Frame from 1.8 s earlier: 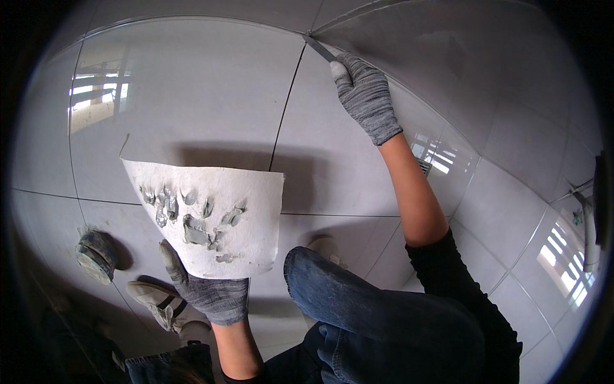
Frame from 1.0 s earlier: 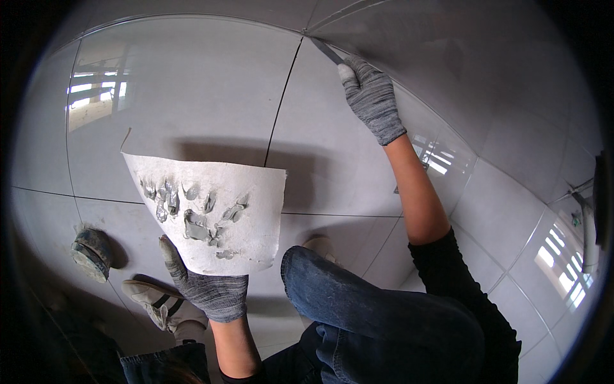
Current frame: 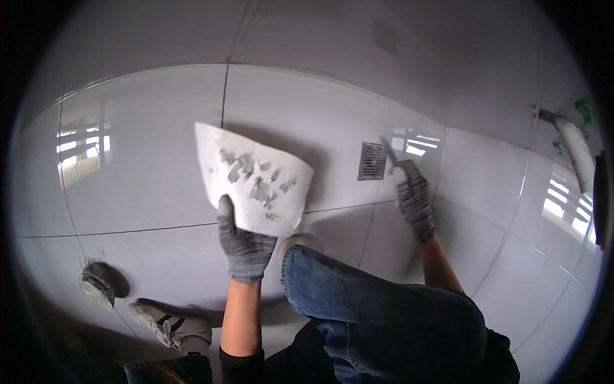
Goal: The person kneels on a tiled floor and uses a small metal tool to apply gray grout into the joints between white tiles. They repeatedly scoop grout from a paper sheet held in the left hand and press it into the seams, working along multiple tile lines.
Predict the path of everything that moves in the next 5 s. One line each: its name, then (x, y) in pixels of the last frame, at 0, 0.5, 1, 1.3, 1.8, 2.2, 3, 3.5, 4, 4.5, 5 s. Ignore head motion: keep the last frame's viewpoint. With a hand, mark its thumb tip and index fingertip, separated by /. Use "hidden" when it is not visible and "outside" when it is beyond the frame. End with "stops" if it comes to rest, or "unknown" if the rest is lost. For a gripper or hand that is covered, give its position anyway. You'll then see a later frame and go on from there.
white paper sheet with gray grout: (253, 180) (308, 183) (263, 185) (242, 196) (249, 220) (159, 217) (188, 185) (183, 212) (171, 217) (171, 219) (169, 223)
small flat metal grout tool: (390, 155) (343, 210) (360, 217) (331, 216) (392, 172) (362, 133) (364, 131) (326, 132) (288, 93) (298, 91) (298, 88)
left hand: (220, 202)/(246, 177) (263, 193)/(294, 174) (215, 214)/(243, 175) (195, 227)/(217, 191) (218, 210)/(243, 204) (137, 196)/(158, 192) (177, 151)/(184, 167) (152, 192)/(174, 189) (136, 209)/(166, 197) (133, 213)/(159, 199) (132, 216)/(157, 203)
right hand: (398, 169)/(395, 170) (358, 223)/(351, 225) (368, 221)/(364, 226) (354, 222)/(350, 220) (401, 188)/(396, 182) (359, 145)/(348, 154) (353, 143)/(346, 144) (318, 146)/(312, 152) (288, 99)/(278, 107) (296, 98)/(286, 105) (296, 94)/(285, 101)

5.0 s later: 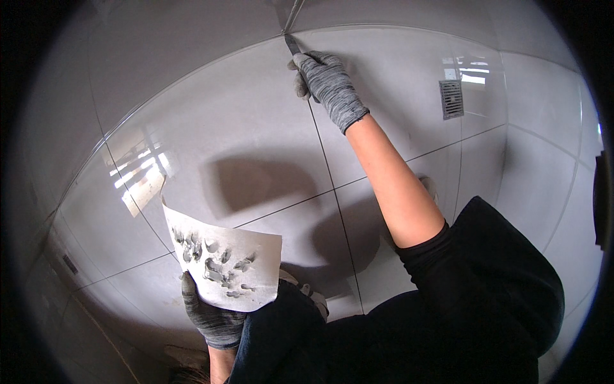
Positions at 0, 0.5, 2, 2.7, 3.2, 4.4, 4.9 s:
white paper sheet with gray grout: (224, 263) (222, 266) (193, 246) (196, 244) (207, 263) (214, 266) (216, 264)
small flat metal grout tool: (295, 48) (290, 46) (250, 212) (220, 234) (301, 59) (302, 49) (299, 49)
left hand: (184, 278)/(205, 248) (183, 281)/(204, 251) (165, 273)/(188, 236) (175, 278)/(200, 241) (212, 299)/(175, 266) (188, 304)/(194, 259) (183, 291)/(195, 259)
right hand: (296, 56)/(289, 70) (291, 53)/(285, 67) (260, 218)/(254, 194) (240, 241)/(239, 214) (317, 69)/(323, 66) (317, 57)/(328, 46) (313, 55)/(323, 44)

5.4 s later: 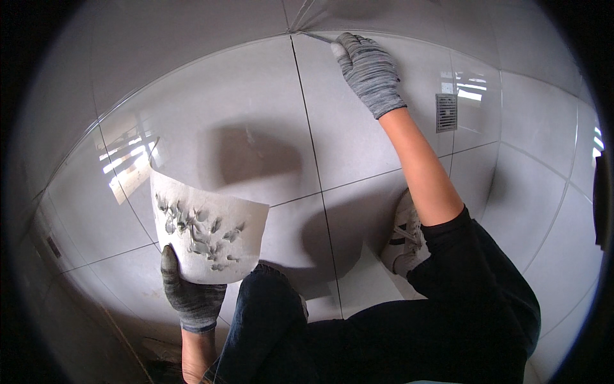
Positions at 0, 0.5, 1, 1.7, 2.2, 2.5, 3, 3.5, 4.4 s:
white paper sheet with gray grout: (208, 231) (197, 199) (173, 196) (115, 248) (99, 251) (111, 243) (121, 247) (152, 247) (157, 252)
small flat metal grout tool: (321, 38) (282, 117) (245, 216) (163, 269) (156, 296) (181, 282) (285, 76) (258, 45) (259, 56)
left hand: (180, 259)/(183, 225) (156, 230)/(185, 198) (145, 244)/(161, 198) (125, 288)/(124, 246) (106, 301)/(107, 249) (130, 295)/(109, 252) (116, 290)/(110, 263) (141, 291)/(129, 262) (132, 290)/(136, 256)
right hand: (334, 47)/(343, 38) (310, 139)/(314, 118) (268, 218)/(280, 219) (186, 285)/(195, 265) (202, 309)/(167, 306) (222, 298)/(195, 288) (297, 92)/(307, 87) (270, 54)/(282, 49) (262, 69)/(268, 75)

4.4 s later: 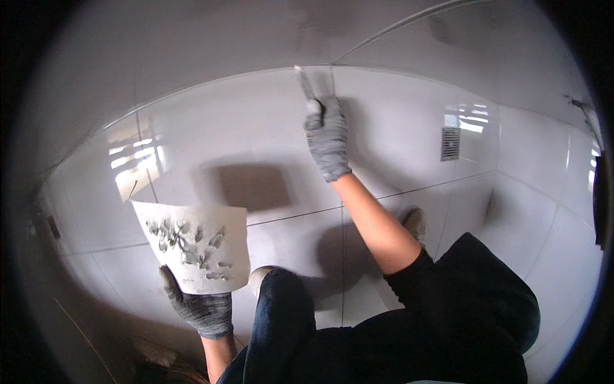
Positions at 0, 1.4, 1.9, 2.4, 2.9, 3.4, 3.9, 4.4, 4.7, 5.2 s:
small flat metal grout tool: (307, 87) (345, 84) (317, 74) (304, 73) (296, 72) (299, 71) (317, 68) (329, 67) (329, 66) (346, 67)
left hand: (166, 278)/(173, 247) (199, 277)/(157, 260) (166, 278)/(166, 251) (159, 274)/(168, 250) (180, 277)/(164, 255) (191, 278)/(158, 258) (204, 276)/(158, 260) (199, 277)/(160, 259) (181, 277)/(157, 259) (167, 276)/(163, 253)
right hand: (310, 99)/(311, 104) (346, 94)/(341, 103) (326, 84)/(335, 83) (317, 82)/(324, 75) (309, 79)/(317, 72) (311, 77)/(315, 68) (329, 75)/(334, 68) (342, 73)/(348, 65) (343, 73)/(349, 66) (357, 74)/(365, 69)

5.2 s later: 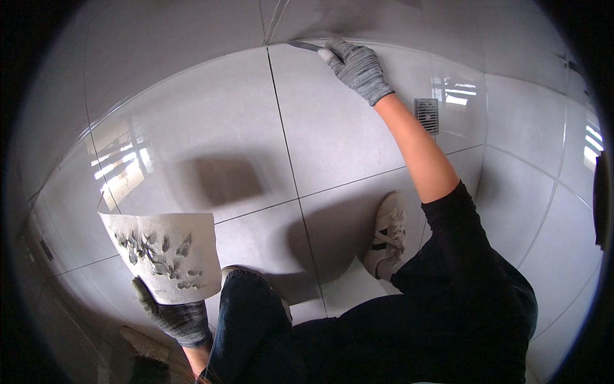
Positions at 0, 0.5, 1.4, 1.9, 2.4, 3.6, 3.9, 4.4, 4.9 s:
white paper sheet with gray grout: (166, 254) (172, 248) (172, 249) (171, 251) (178, 239) (114, 276) (112, 277) (114, 265) (133, 256)
small flat metal grout tool: (308, 46) (411, 67) (287, 46) (311, 42) (394, 79) (169, 304) (155, 304) (147, 306) (184, 298)
left hand: (145, 288)/(140, 264) (153, 282)/(142, 259) (140, 280)/(148, 253) (173, 279)/(140, 262) (139, 275)/(155, 241) (125, 304)/(126, 253) (144, 320)/(123, 278) (128, 316)/(142, 260) (145, 309)/(162, 265)
right hand: (320, 53)/(329, 46) (402, 75)/(408, 65) (298, 56)/(310, 56) (323, 53)/(333, 51) (396, 101)/(399, 101) (197, 328)/(203, 314) (185, 330)/(189, 318) (172, 321)/(170, 296) (213, 310)/(221, 289)

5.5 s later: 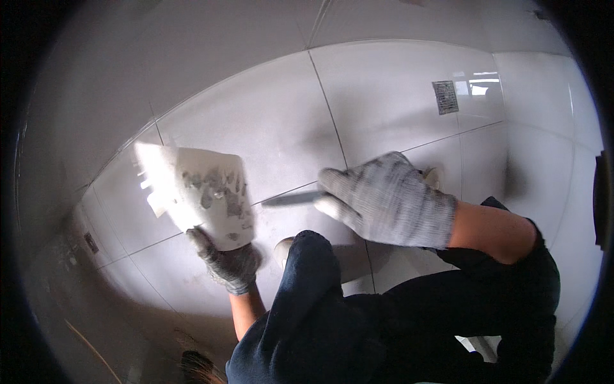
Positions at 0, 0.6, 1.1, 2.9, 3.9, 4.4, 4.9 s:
white paper sheet with gray grout: (201, 192) (210, 213) (273, 217) (297, 201) (289, 162) (280, 151) (280, 142)
small flat metal grout tool: (297, 199) (428, 136) (346, 83) (335, 79) (327, 121) (326, 139) (327, 123)
left hand: (202, 238)/(203, 206) (205, 250)/(175, 223) (226, 238)/(247, 217) (260, 217)/(283, 199) (258, 185)/(279, 161) (259, 181)/(276, 147) (295, 166)/(295, 148)
right hand: (329, 213)/(335, 190) (429, 157)/(420, 140) (331, 65)/(333, 83) (320, 62)/(319, 74) (332, 121)/(345, 131) (341, 141)/(339, 129) (338, 129)/(338, 111)

